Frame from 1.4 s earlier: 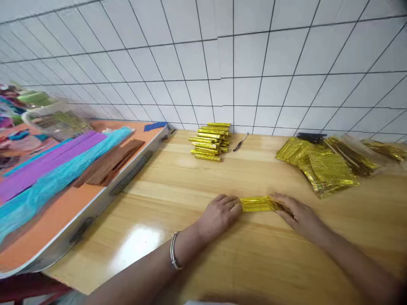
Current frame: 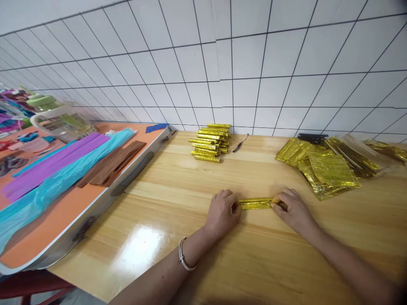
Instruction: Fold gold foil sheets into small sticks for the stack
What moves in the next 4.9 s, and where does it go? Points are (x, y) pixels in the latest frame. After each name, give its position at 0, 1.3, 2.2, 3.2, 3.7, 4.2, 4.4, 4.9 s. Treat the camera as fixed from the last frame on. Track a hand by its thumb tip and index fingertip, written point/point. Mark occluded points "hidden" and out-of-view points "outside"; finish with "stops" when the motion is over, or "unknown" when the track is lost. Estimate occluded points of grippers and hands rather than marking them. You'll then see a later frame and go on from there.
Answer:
left hand: (237, 205)/(237, 207) (239, 210)/(248, 204) (243, 215)/(247, 210) (240, 209)/(244, 207) (236, 211)/(244, 209) (238, 201)/(237, 204) (240, 200)/(237, 202) (240, 205)/(237, 204)
right hand: (275, 204)/(276, 206) (276, 205)/(270, 203) (275, 211)/(268, 204) (278, 206)/(273, 205) (283, 209)/(273, 205) (277, 204)/(275, 206) stops

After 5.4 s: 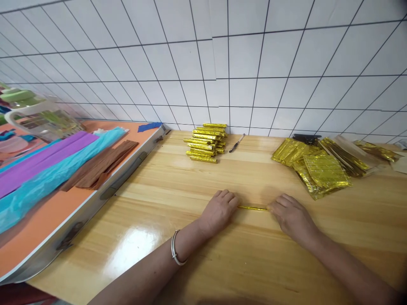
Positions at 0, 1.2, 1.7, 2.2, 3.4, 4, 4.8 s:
gold foil sheet: (254, 208) (256, 204) (258, 199) (255, 197) (243, 188) (249, 193) (255, 198)
left hand: (235, 206)/(238, 206) (246, 201)/(240, 203) (237, 194)/(243, 195) (234, 189)/(240, 189) (233, 176)/(239, 178) (239, 189)/(237, 191) (240, 201)/(249, 204)
right hand: (275, 208)/(271, 212) (270, 209)/(264, 208) (274, 206)/(276, 209) (275, 209)/(272, 209) (251, 196)/(249, 203) (262, 197)/(266, 204) (266, 198)/(262, 203)

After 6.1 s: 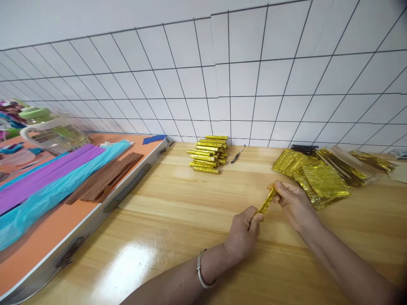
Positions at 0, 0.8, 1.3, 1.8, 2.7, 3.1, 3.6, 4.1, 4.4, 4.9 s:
gold foil sheet: (268, 202) (268, 201) (263, 196) (251, 210) (251, 207) (253, 206) (252, 207) stops
left hand: (262, 214)/(260, 225) (261, 218)/(264, 224) (261, 217)/(261, 218) (250, 200)/(245, 202) (247, 200)/(245, 199) (249, 201)/(246, 199) (249, 202)/(247, 201) (249, 201)/(247, 201) (249, 201)/(246, 196) (249, 201)/(244, 189)
right hand: (276, 182)/(272, 186) (277, 176)/(271, 187) (261, 196)/(260, 197) (252, 206)/(250, 214) (255, 203)/(252, 201) (255, 205)/(258, 196) (257, 206)/(254, 196) (256, 207)/(253, 197) (255, 208)/(252, 198) (254, 210)/(250, 200)

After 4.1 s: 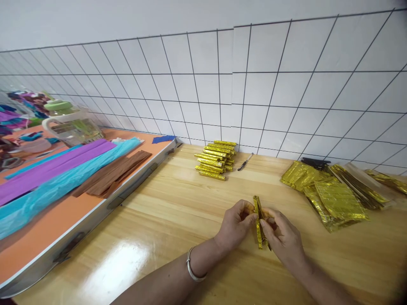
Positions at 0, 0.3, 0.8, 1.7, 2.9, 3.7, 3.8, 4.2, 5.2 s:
gold foil sheet: (259, 222) (259, 223) (259, 225) (255, 229) (256, 205) (262, 204) stops
left hand: (257, 215)/(254, 215) (257, 215)/(254, 209) (258, 216)/(252, 201) (255, 214)/(254, 203) (239, 196)/(237, 193) (248, 205)/(247, 200) (248, 205)/(247, 201) (247, 205)/(246, 202) (250, 206)/(249, 206)
right hand: (264, 222)/(262, 211) (263, 223)/(260, 212) (262, 226)/(258, 214) (260, 228)/(255, 218) (274, 218)/(275, 208) (278, 212)/(280, 205) (278, 212)/(279, 206) (278, 215)/(277, 207) (277, 212)/(278, 202)

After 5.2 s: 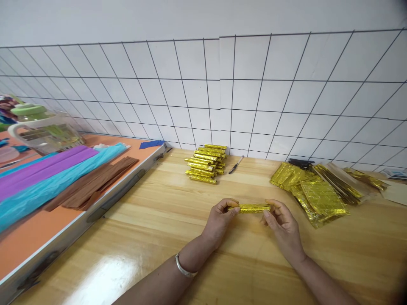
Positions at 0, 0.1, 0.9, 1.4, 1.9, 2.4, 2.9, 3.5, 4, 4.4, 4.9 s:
left hand: (240, 208)/(239, 208) (240, 209)/(240, 209) (245, 215)/(244, 214) (248, 222)/(247, 213) (246, 218)/(243, 210) (243, 214)/(237, 200) (240, 211)/(240, 204) (239, 215)/(240, 213) (239, 215)/(240, 215) (239, 215)/(241, 216) (237, 218)/(240, 214)
right hand: (266, 213)/(267, 203) (267, 213)/(268, 203) (267, 214)/(265, 211) (265, 215)/(267, 205) (266, 214)/(264, 207) (270, 209)/(266, 202) (265, 212)/(261, 205) (257, 218)/(253, 212) stops

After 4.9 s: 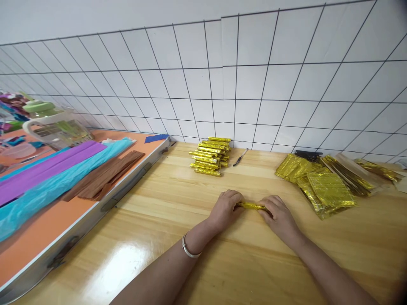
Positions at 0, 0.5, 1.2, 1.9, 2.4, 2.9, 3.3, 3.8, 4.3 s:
gold foil sheet: (252, 205) (251, 207) (251, 207) (251, 207) (251, 208) (251, 210) (254, 209) (260, 226) (264, 223)
left hand: (242, 209)/(245, 205) (243, 211)/(244, 208) (241, 207)/(241, 198) (232, 209)/(229, 206) (231, 208)/(232, 206) (234, 211)/(234, 207) (241, 216)/(243, 208) (276, 252)/(275, 247) (275, 243)/(275, 227)
right hand: (262, 210)/(256, 205) (261, 211)/(256, 209) (264, 209)/(264, 195) (273, 211)/(272, 207) (273, 214)/(272, 208) (272, 216)/(271, 211) (273, 214)/(271, 207) (259, 236)/(254, 212) (259, 230)/(258, 216)

